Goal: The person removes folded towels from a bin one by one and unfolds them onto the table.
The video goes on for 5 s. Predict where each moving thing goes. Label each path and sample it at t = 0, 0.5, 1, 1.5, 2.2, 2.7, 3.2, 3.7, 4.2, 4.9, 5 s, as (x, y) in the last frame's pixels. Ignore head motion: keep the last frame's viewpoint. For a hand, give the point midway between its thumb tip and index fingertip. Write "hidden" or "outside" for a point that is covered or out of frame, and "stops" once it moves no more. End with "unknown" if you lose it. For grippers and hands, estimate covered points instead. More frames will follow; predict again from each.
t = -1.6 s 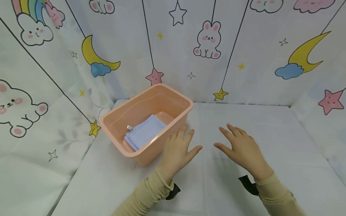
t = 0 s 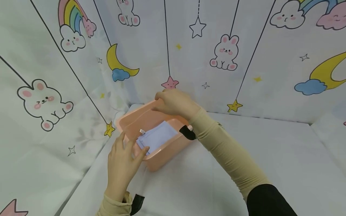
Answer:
light blue towel: (157, 137) (157, 137) (157, 137) (157, 137) (157, 137) (140, 128) (137, 121) (143, 114) (153, 108) (172, 98) (175, 97)
left hand: (143, 143) (147, 152) (148, 154) (149, 155) (147, 155) (147, 155) (148, 156) (149, 154) (148, 154) (149, 148) (150, 144)
right hand: (155, 105) (153, 108) (153, 116) (154, 122) (161, 128) (159, 129) (150, 121) (147, 114) (152, 96) (167, 79) (169, 79)

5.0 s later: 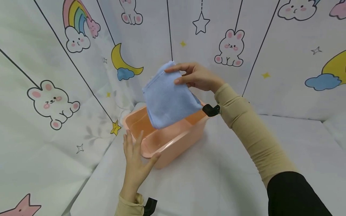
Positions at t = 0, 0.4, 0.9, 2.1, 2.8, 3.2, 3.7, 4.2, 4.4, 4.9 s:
light blue towel: (170, 98) (186, 105) (211, 117) (239, 147) (237, 154) (236, 154) (236, 153) (236, 153) (236, 153) (241, 157)
left hand: (153, 143) (165, 127) (180, 126) (222, 140) (222, 147) (221, 147) (219, 139) (221, 139) (220, 140) (222, 147)
right hand: (170, 77) (189, 82) (226, 99) (257, 134) (249, 144) (250, 144) (252, 135) (254, 133) (259, 136) (272, 153)

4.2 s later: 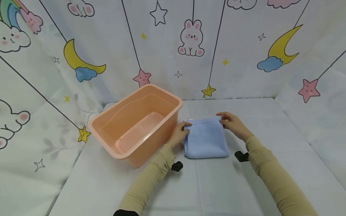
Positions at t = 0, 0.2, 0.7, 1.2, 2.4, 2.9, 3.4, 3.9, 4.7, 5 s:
light blue towel: (206, 139) (206, 139) (209, 141) (206, 150) (205, 163) stops
left hand: (191, 128) (191, 129) (192, 136) (189, 158) (186, 165) (184, 163) (184, 179) (184, 194) (180, 154) (189, 154)
right hand: (219, 118) (224, 120) (234, 133) (232, 156) (226, 167) (208, 164) (190, 127) (185, 124) (195, 119) (200, 121)

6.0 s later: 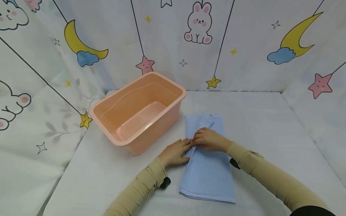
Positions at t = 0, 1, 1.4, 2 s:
light blue towel: (208, 158) (207, 156) (211, 156) (225, 158)
right hand: (196, 146) (222, 155) (236, 155) (262, 157)

